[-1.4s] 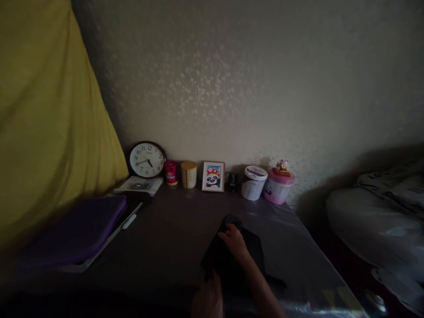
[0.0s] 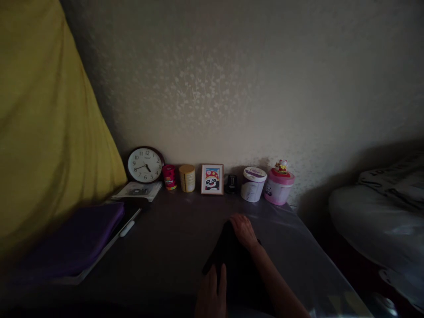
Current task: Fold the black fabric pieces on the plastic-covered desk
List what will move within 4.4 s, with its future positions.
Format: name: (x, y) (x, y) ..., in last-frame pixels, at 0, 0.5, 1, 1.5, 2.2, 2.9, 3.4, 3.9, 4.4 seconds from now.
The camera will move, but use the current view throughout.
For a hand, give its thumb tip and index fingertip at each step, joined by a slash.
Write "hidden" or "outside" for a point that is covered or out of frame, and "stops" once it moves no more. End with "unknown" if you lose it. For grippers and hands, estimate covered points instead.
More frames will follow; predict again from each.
left hand: (214, 296)/(223, 268) (217, 301)/(223, 265) (219, 299)/(223, 263) (218, 293)/(222, 259) (219, 294)/(222, 259) (214, 289)/(221, 262) (215, 304)/(225, 261) (215, 299)/(218, 261) (218, 300)/(216, 261)
right hand: (231, 223)/(227, 222) (255, 233)/(252, 227) (266, 254)/(263, 253) unknown

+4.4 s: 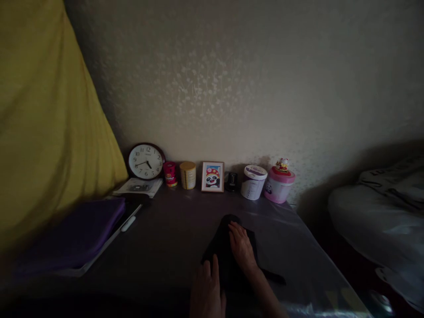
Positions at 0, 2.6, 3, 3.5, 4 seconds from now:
left hand: (217, 294)/(216, 257) (216, 279)/(212, 269) (215, 283)/(204, 265) (213, 283)/(205, 262) (213, 284)/(206, 259)

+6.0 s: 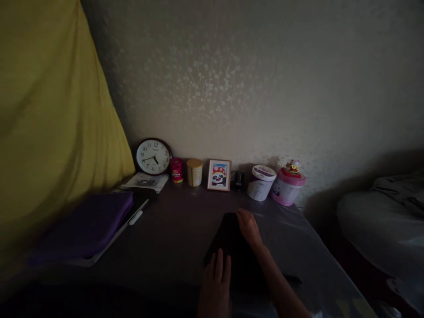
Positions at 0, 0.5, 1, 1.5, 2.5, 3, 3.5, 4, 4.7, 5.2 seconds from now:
left hand: (220, 288)/(229, 257) (213, 294)/(229, 258) (212, 293)/(229, 258) (213, 292)/(223, 256) (212, 292)/(223, 256) (212, 291)/(219, 257) (213, 292)/(216, 260) (215, 290)/(217, 257) (213, 292)/(216, 259) (213, 290)/(215, 264)
right hand: (237, 216)/(233, 213) (259, 232)/(257, 229) (258, 243)/(257, 241) (244, 228)/(243, 232) (220, 230)/(216, 232) (227, 223)/(222, 220) (223, 228)/(218, 229) (258, 235)/(255, 240) (235, 223)/(235, 222) (221, 225)/(223, 220)

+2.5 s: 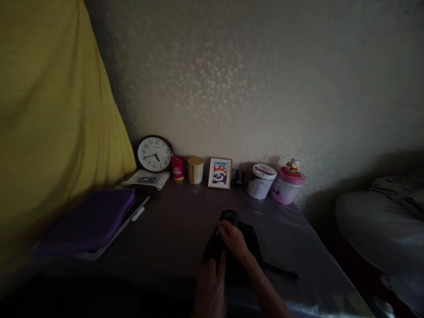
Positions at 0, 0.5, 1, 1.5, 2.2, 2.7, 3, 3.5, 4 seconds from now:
left hand: (213, 285)/(224, 252) (213, 284)/(220, 252) (214, 286)/(217, 255) (216, 283)/(218, 253) (214, 285)/(217, 254) (214, 284)/(216, 259) (215, 285)/(223, 248) (214, 284)/(219, 249) (214, 285)/(214, 252)
right hand: (222, 227)/(217, 228) (228, 220)/(223, 217) (224, 225)/(219, 226) (258, 232)/(255, 237) (236, 220)/(236, 219) (223, 222)/(224, 218) (221, 223)/(219, 224) (220, 236)/(214, 234) (225, 221)/(219, 220)

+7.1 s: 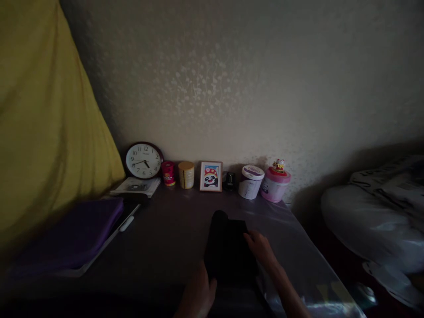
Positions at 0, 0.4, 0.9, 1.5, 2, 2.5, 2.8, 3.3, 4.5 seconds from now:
left hand: (210, 277)/(204, 256) (210, 279)/(202, 254) (210, 281)/(203, 258) (212, 277)/(215, 250) (205, 284)/(213, 250) (206, 290)/(212, 250) (208, 286)/(211, 249) (208, 284)/(210, 249) (205, 284)/(205, 255)
right hand: (244, 233)/(243, 234) (226, 218)/(224, 219) (212, 223)/(212, 224) (208, 233)/(204, 236) (213, 226)/(208, 231) (211, 229)/(206, 233) (240, 220)/(238, 216) (245, 237)/(241, 239) (207, 229)/(204, 238)

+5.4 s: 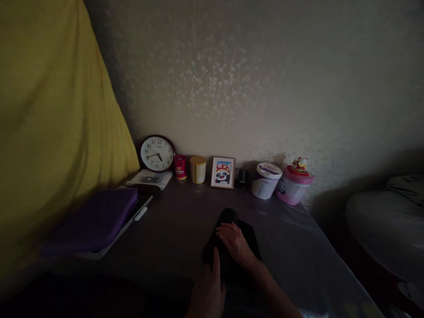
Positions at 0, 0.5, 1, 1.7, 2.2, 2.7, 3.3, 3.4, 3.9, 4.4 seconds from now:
left hand: (216, 285)/(216, 250) (217, 284)/(213, 251) (219, 282)/(212, 250) (219, 279)/(210, 250) (218, 278)/(210, 251) (205, 247)/(209, 254) (229, 222)/(231, 215) (227, 217)/(225, 207) (220, 227)/(223, 221) (218, 255)/(214, 237)
right hand: (221, 236)/(215, 236) (229, 213)/(226, 210) (242, 220)/(239, 215) (248, 237)/(246, 239) (219, 228)/(220, 222) (208, 250)/(207, 250) (210, 253)/(205, 251) (209, 253)/(205, 251) (210, 253)/(205, 250) (215, 285)/(205, 287)

